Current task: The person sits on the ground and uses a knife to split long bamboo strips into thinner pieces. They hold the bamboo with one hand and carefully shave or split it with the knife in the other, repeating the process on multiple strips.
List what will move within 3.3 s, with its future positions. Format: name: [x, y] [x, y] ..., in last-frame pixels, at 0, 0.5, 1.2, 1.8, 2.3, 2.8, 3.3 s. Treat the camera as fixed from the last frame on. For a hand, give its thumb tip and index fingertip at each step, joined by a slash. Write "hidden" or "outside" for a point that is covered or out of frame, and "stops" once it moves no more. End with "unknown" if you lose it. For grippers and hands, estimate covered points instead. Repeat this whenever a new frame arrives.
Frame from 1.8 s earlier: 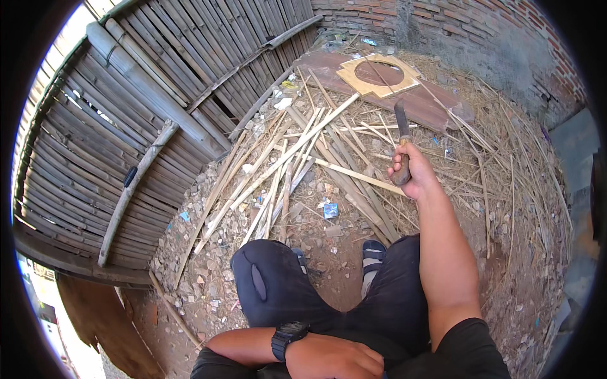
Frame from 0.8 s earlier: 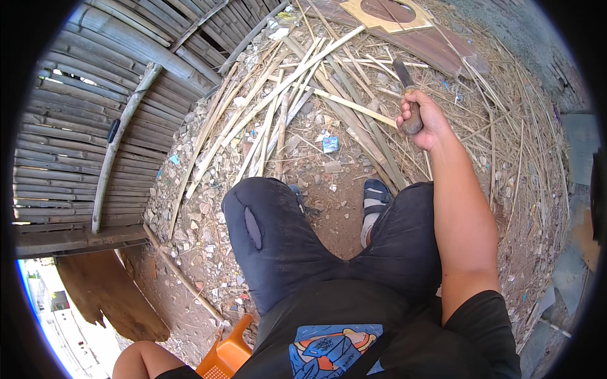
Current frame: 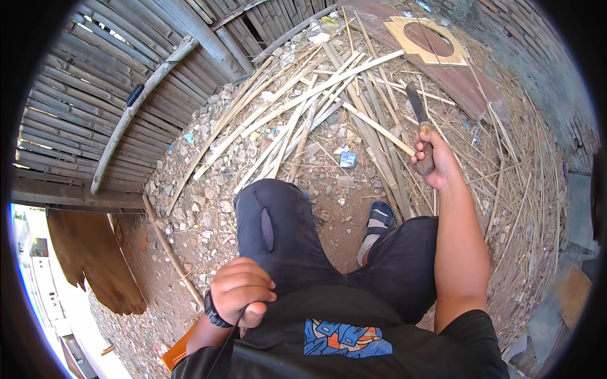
machete with wooden handle: [421, 117] [394, 103] [401, 90] [397, 109] [420, 102] [407, 80] [421, 83]
long grey-backed bamboo strip: [303, 135] [303, 135] [303, 135] [303, 135] [293, 117] [250, 86] [378, 7]
left hand: [268, 311]/[268, 299] [300, 325]/[309, 304] [275, 202]/[267, 200] [271, 203]/[262, 193] [262, 198]/[255, 189] [217, 177]/[207, 181] [276, 100]/[257, 110]
right hand: [423, 134]/[422, 137] [397, 116]/[394, 120] [407, 116]/[405, 117] [405, 138]/[405, 136] [422, 138]/[422, 134] [403, 125]/[410, 121] [425, 132]/[436, 123]

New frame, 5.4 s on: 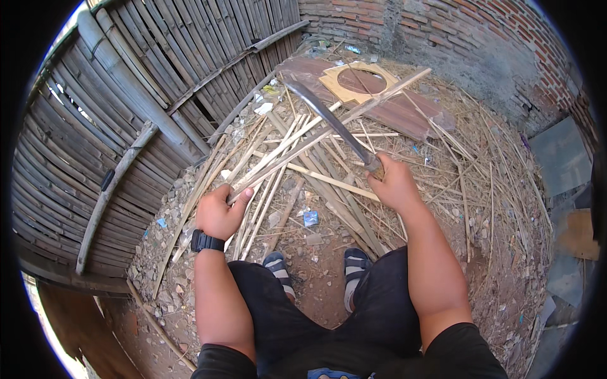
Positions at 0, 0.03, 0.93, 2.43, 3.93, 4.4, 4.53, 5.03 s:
machete with wooden handle: [343, 131] [325, 141] [304, 164] [303, 163] [346, 132] [336, 134] [292, 190] [338, 135]
long grey-backed bamboo strip: [327, 132] [328, 129] [330, 137] [289, 173] [284, 173] [287, 171] [296, 175] [297, 157]
left hand: [248, 192]/[227, 202] [249, 192]/[228, 203] [253, 193]/[232, 200] [195, 252]/[179, 266] [202, 270]/[185, 275] [204, 266]/[190, 276] [206, 267]/[193, 277] [216, 249]/[198, 260]
right hand: [374, 174]/[378, 159] [365, 180]/[369, 165] [356, 190]/[362, 174] [367, 185]/[363, 168] [370, 179]/[371, 165] [370, 179]/[369, 166] [362, 193]/[355, 177] [370, 178]/[373, 163]

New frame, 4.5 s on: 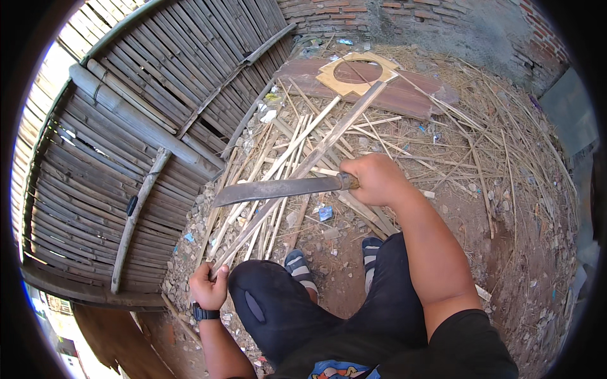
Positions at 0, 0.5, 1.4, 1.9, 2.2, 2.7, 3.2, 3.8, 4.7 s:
machete with wooden handle: [292, 187] [327, 128] [358, 114] [396, 104] [380, 114] [344, 124] [360, 115] [308, 155] [333, 126]
long grey-backed bamboo strip: [300, 172] [297, 155] [282, 147] [294, 154] [308, 160] [322, 124] [334, 134] [326, 112] [332, 134]
left hand: [224, 264]/[214, 275] [229, 247]/[216, 259] [280, 157]/[263, 158] [285, 173]/[268, 175] [295, 183]/[278, 187] [276, 190]/[269, 205] [272, 196]/[264, 210] [260, 197]/[252, 210] [276, 213]/[259, 218]
right hand: [360, 180]/[352, 165] [364, 164]/[366, 149] [380, 152]/[388, 149] [388, 147]/[395, 143] [386, 159]/[391, 151] [373, 161]/[377, 150] [378, 159]/[382, 146] [367, 170]/[365, 154] [374, 163]/[373, 149]

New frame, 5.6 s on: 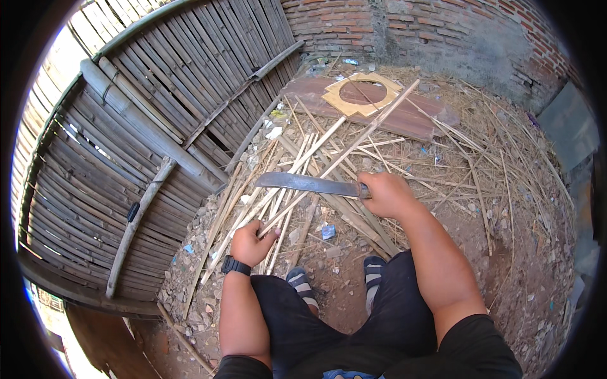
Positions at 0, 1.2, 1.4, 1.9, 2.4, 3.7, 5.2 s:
machete with wooden handle: [319, 186] [320, 175] [340, 157] [318, 183] [334, 159] [325, 167] [354, 177]
long grey-backed bamboo strip: [338, 161] [344, 156] [338, 166] [336, 163] [308, 166] [283, 205] [252, 249]
left hand: [277, 231]/[260, 238] [278, 223]/[262, 228] [277, 224]/[260, 230] [271, 226]/[253, 233] [224, 255]/[206, 259] [218, 283]/[204, 286] [215, 255]/[208, 246]
right hand: [362, 200]/[365, 187] [359, 201]/[368, 191] [362, 195]/[370, 180] [361, 202]/[364, 187] [372, 190]/[375, 179] [362, 199]/[365, 186] [376, 198]/[382, 179]

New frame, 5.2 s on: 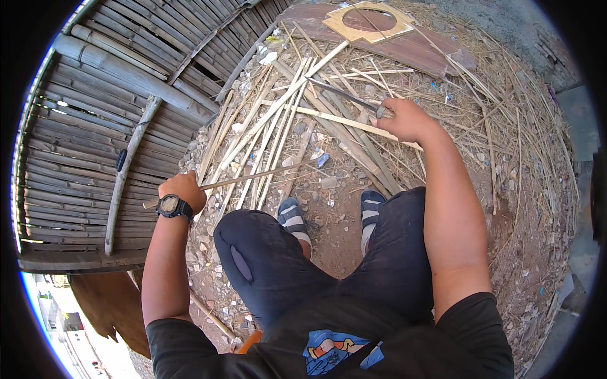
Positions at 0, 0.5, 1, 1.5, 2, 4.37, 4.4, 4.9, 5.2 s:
machete with wooden handle: [353, 99] [343, 99] [293, 107] [276, 155] [255, 159] [247, 165] [235, 168] [222, 167] [255, 171]
long grey-backed bamboo strip: [237, 180] [214, 170] [231, 146] [228, 151] [226, 157] stops
left hand: [196, 190]/[190, 182] [160, 180]/[156, 169] [170, 118]/[179, 110] [149, 132]/[167, 150] [140, 141]/[154, 158] [140, 154]/[154, 141] [141, 154]/[156, 141] [142, 152]/[156, 141] [140, 154]/[153, 146]
right hand: [379, 124]/[386, 105] [376, 128]/[382, 107] [316, 142]/[326, 124] [286, 190]/[293, 180] [273, 197]/[278, 186] [270, 203]/[273, 188] [268, 203]/[271, 188] [261, 198]/[263, 186] [280, 206]/[284, 194]

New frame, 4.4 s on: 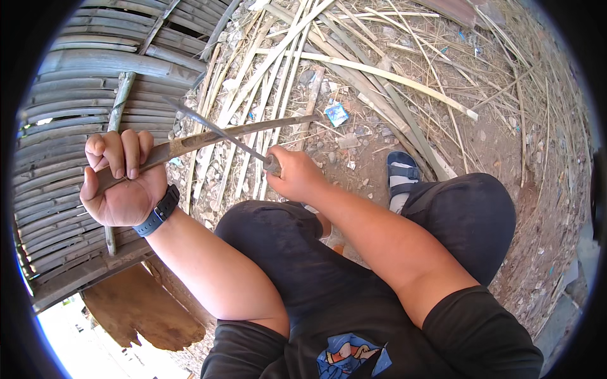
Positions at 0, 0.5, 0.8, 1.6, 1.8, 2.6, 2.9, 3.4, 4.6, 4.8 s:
machete with wooden handle: [230, 138] [212, 141] [258, 137] [221, 136] [271, 130] [230, 129] [296, 132] [304, 132] [252, 123] [282, 123]
left hand: [84, 175]/[97, 149] [85, 172]/[98, 147] [86, 172]/[99, 154] [86, 173]/[102, 155] [88, 168]/[103, 151] [89, 168]/[103, 153] [88, 169]/[102, 153] [86, 168]/[102, 149] [88, 188]/[106, 171] [93, 188]/[109, 174]
right hand: [279, 178]/[280, 157] [269, 175]/[271, 157] [294, 178]/[298, 163] [278, 174]/[282, 156] [300, 173]/[304, 161] [273, 175]/[273, 155] [314, 172]/[320, 161] [317, 168]/[321, 159] [285, 170]/[291, 157] [304, 168]/[309, 154]

